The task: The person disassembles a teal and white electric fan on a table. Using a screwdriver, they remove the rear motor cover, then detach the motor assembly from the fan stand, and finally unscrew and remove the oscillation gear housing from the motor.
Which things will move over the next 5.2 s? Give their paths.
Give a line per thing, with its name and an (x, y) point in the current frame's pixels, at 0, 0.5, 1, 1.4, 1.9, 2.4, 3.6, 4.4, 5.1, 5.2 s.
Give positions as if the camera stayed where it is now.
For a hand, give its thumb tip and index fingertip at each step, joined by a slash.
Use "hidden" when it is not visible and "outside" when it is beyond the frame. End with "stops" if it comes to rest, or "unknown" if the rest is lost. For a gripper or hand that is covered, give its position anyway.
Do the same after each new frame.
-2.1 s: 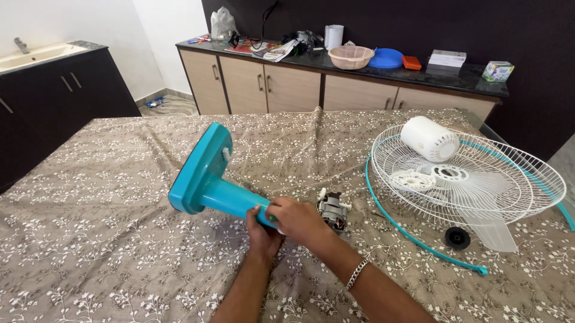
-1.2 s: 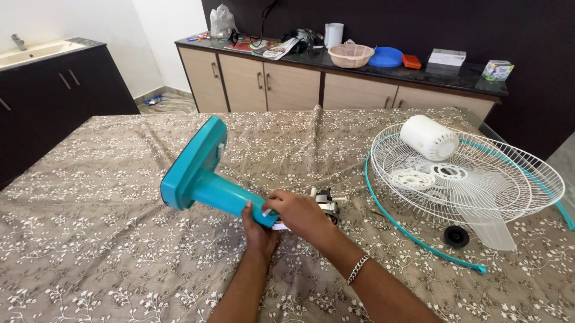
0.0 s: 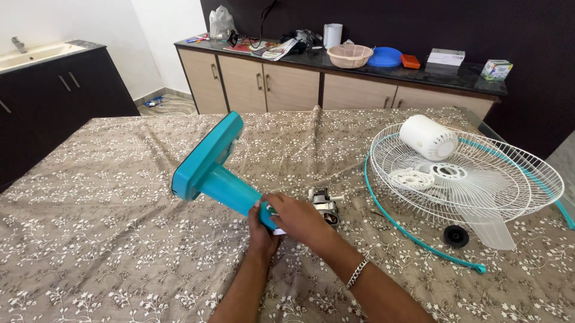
teal fan stand: (216, 179) (215, 179) (213, 181) (212, 187) (212, 191) (216, 194) (183, 193) stops
green-handled screwdriver: (273, 214) (276, 215) (285, 196) (365, 180) (375, 196) (349, 199) (348, 201) stops
small white pivot bolt: (270, 208) (273, 201) (276, 195) (354, 178) (368, 200) hidden (372, 202) stops
left hand: (255, 204)/(273, 200) (254, 203)/(271, 201) (254, 201)/(272, 201) (246, 201)/(267, 200) (262, 197)/(268, 199) (268, 202)/(259, 201) (288, 199)/(281, 194) (330, 228)/(305, 196) (313, 244)/(326, 191) (305, 238)/(329, 190)
right hand: (272, 219)/(266, 206) (277, 221)/(273, 217) (280, 202)/(275, 190) (349, 185)/(355, 185) (364, 202)/(373, 193) (335, 197)/(344, 193) (339, 201)/(346, 197) (336, 197)/(344, 196) (335, 210)/(338, 192) (334, 210)/(339, 193)

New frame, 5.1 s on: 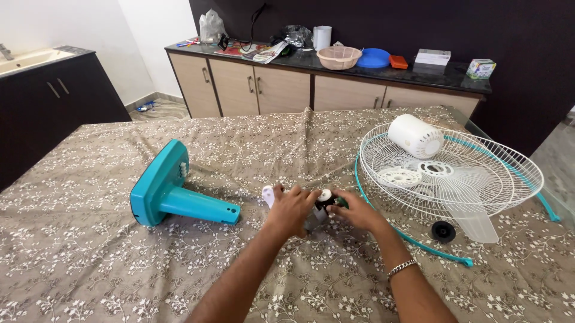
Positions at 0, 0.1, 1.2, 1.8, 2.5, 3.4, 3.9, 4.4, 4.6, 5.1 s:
fan motor with white bracket: (316, 206) (317, 207) (300, 201) (311, 207) (315, 203) (309, 195) (308, 195) (309, 193) (309, 193) (313, 196)
green-handled screwdriver: (340, 202) (339, 204) (321, 197) (333, 206) (353, 202) (322, 227) (335, 226) (331, 228) (330, 227) (326, 233)
left hand: (306, 244)/(318, 191) (298, 239)/(320, 190) (291, 220)/(262, 196) (312, 228)/(307, 196) (318, 226)/(313, 189) (317, 214)/(304, 184) (314, 213)/(304, 184) (316, 212)/(304, 182) (316, 212)/(303, 182) (321, 216)/(307, 185)
right hand: (326, 210)/(329, 192) (326, 210)/(331, 193) (319, 210)/(316, 183) (327, 213)/(323, 188) (348, 200)/(343, 189) (322, 226)/(318, 212) (334, 207)/(325, 220) (329, 213)/(318, 220) stops

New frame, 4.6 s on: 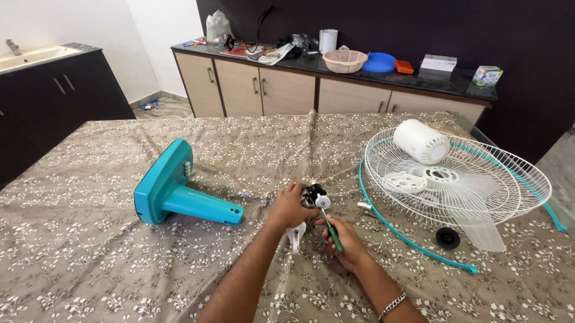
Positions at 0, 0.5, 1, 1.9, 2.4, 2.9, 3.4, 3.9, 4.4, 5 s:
right hand: (331, 217)/(320, 224) (329, 220)/(319, 226) (333, 221)/(325, 225) (332, 223)/(334, 224) (329, 224)/(330, 223) (332, 221)/(321, 225) (330, 220)/(320, 224) (329, 221)/(320, 223) (332, 220)/(322, 222) (332, 221)/(326, 219)

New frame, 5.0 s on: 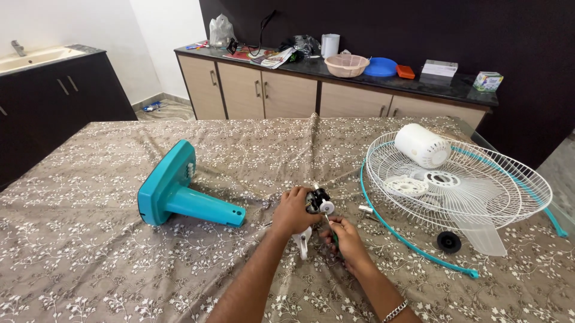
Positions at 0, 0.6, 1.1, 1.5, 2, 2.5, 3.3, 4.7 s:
green-handled screwdriver: (333, 233) (335, 225) (336, 227) (336, 227) (333, 218) (333, 218) (342, 219) (375, 210)
right hand: (333, 223)/(327, 221) (332, 224)/(335, 221) (334, 228)/(338, 225) (334, 227)/(338, 222) (333, 222)/(339, 216) (332, 221)/(339, 215) (330, 217)/(335, 225) (369, 212)/(372, 209)

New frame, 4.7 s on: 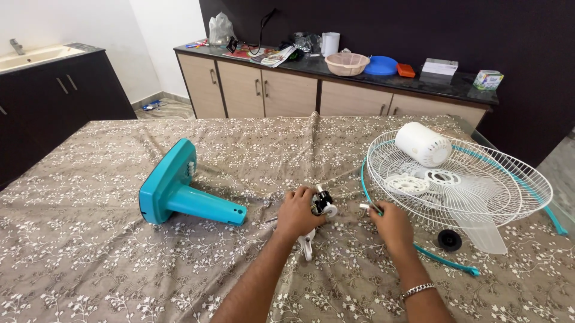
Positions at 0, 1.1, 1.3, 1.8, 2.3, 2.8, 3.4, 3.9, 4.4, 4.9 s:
fan motor with white bracket: (320, 203) (318, 205) (317, 205) (319, 209) (311, 210) (305, 221) (307, 219) (310, 219) (308, 220) (306, 222)
green-handled screwdriver: (376, 208) (374, 211) (356, 212) (341, 217) (337, 218) (346, 212) (343, 218) stops
left hand: (325, 220)/(313, 190) (321, 224)/(314, 191) (319, 226)/(313, 192) (321, 234)/(314, 196) (316, 215)/(296, 192) (300, 244)/(277, 207) (287, 227)/(278, 207) (304, 249)/(293, 233) (296, 251)/(288, 245) (293, 252)/(293, 245)
right hand: (370, 210)/(373, 207) (366, 214)/(371, 213) (339, 215)/(348, 221) (332, 217)/(338, 210) (330, 222)/(332, 221) (326, 215)/(341, 219) (325, 218)/(337, 223) (331, 215)/(340, 229) (330, 216)/(336, 228) (327, 217)/(333, 227)

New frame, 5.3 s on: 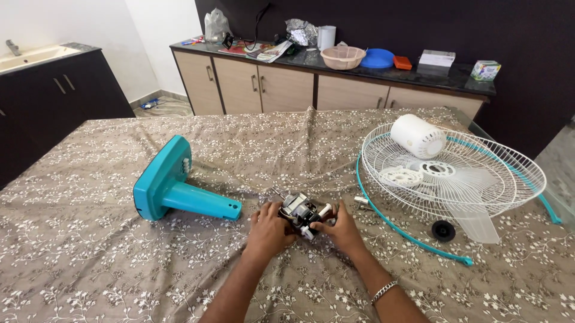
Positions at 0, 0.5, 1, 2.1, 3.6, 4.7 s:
green-handled screwdriver: (332, 218) (332, 215) (336, 215) (327, 223) (317, 224) (320, 225)
left hand: (295, 242)/(288, 233) (304, 241)/(291, 229) (295, 221)/(285, 206) (291, 231)/(289, 214) (278, 222)/(278, 218) (279, 224)/(278, 220)
right hand: (311, 228)/(327, 208) (312, 222)/(327, 210) (321, 212)/(334, 207) (313, 226)/(313, 217) (300, 232)/(307, 220) (303, 227)/(311, 226)

